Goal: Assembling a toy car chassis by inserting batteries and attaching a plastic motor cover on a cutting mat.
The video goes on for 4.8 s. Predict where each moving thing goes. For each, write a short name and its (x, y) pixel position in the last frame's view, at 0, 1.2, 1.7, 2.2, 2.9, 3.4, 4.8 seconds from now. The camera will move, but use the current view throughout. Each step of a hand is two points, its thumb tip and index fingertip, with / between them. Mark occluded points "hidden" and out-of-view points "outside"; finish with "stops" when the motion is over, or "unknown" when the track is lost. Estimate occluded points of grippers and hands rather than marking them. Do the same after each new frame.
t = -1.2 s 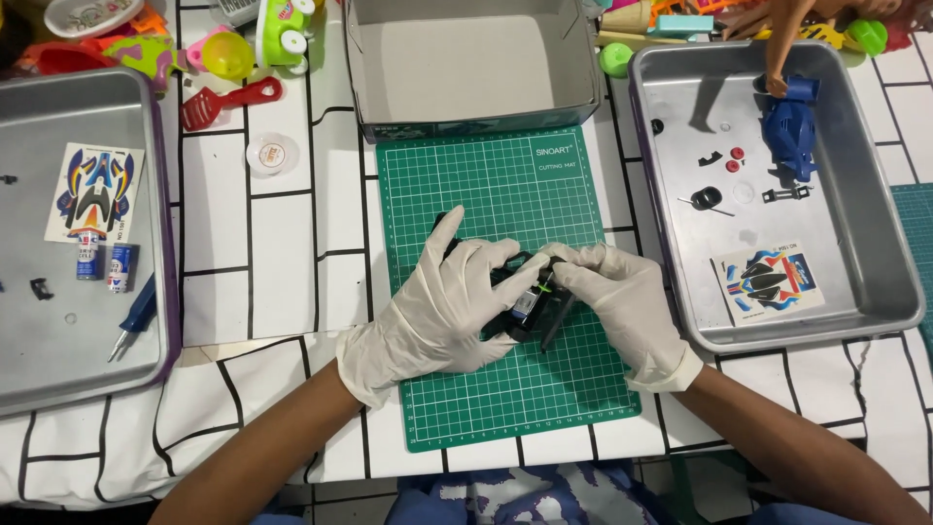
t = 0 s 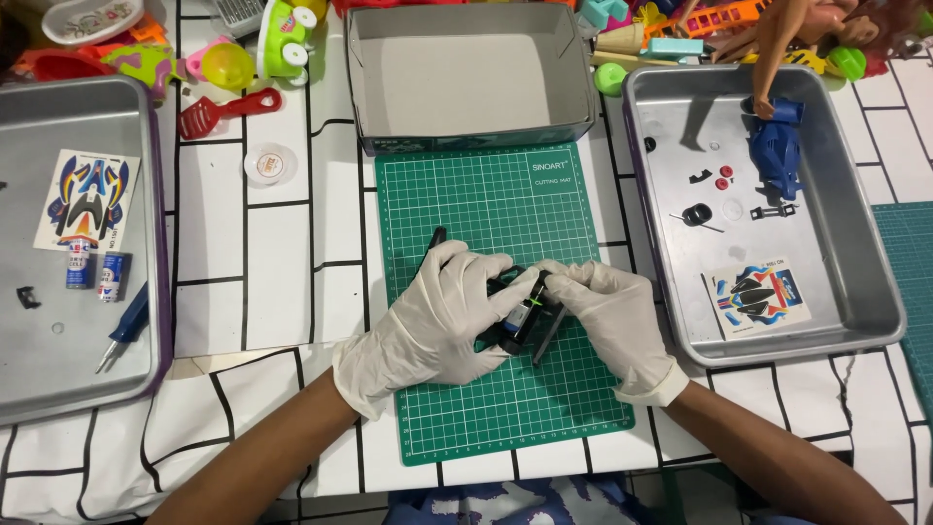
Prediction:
black toy car chassis with motor: (510, 303) (482, 278) (494, 280) (495, 279) (480, 278) (476, 265) (476, 265)
left hand: (511, 328)/(537, 279) (446, 315)/(447, 206) (446, 301)/(456, 199) (454, 288)/(453, 221) (434, 303)/(450, 210) (417, 249)/(421, 186) (410, 239)/(422, 214)
right hand: (534, 277)/(539, 280) (504, 336)/(524, 247) (509, 324)/(525, 234) (506, 311)/(530, 232) (668, 293)/(683, 231) (732, 214)/(729, 195) (717, 236)/(693, 207)

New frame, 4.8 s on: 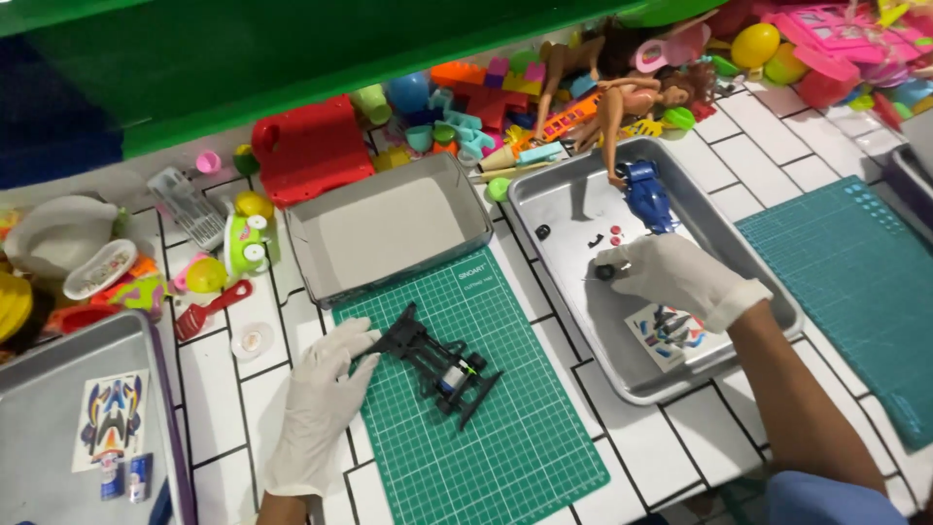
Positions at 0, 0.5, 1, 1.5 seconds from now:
small black wheel: (605, 270) (602, 267) (633, 231) (617, 261)
right hand: (619, 283)/(596, 264) (611, 276)/(602, 259) (640, 241)/(636, 226) (636, 246)/(630, 235)

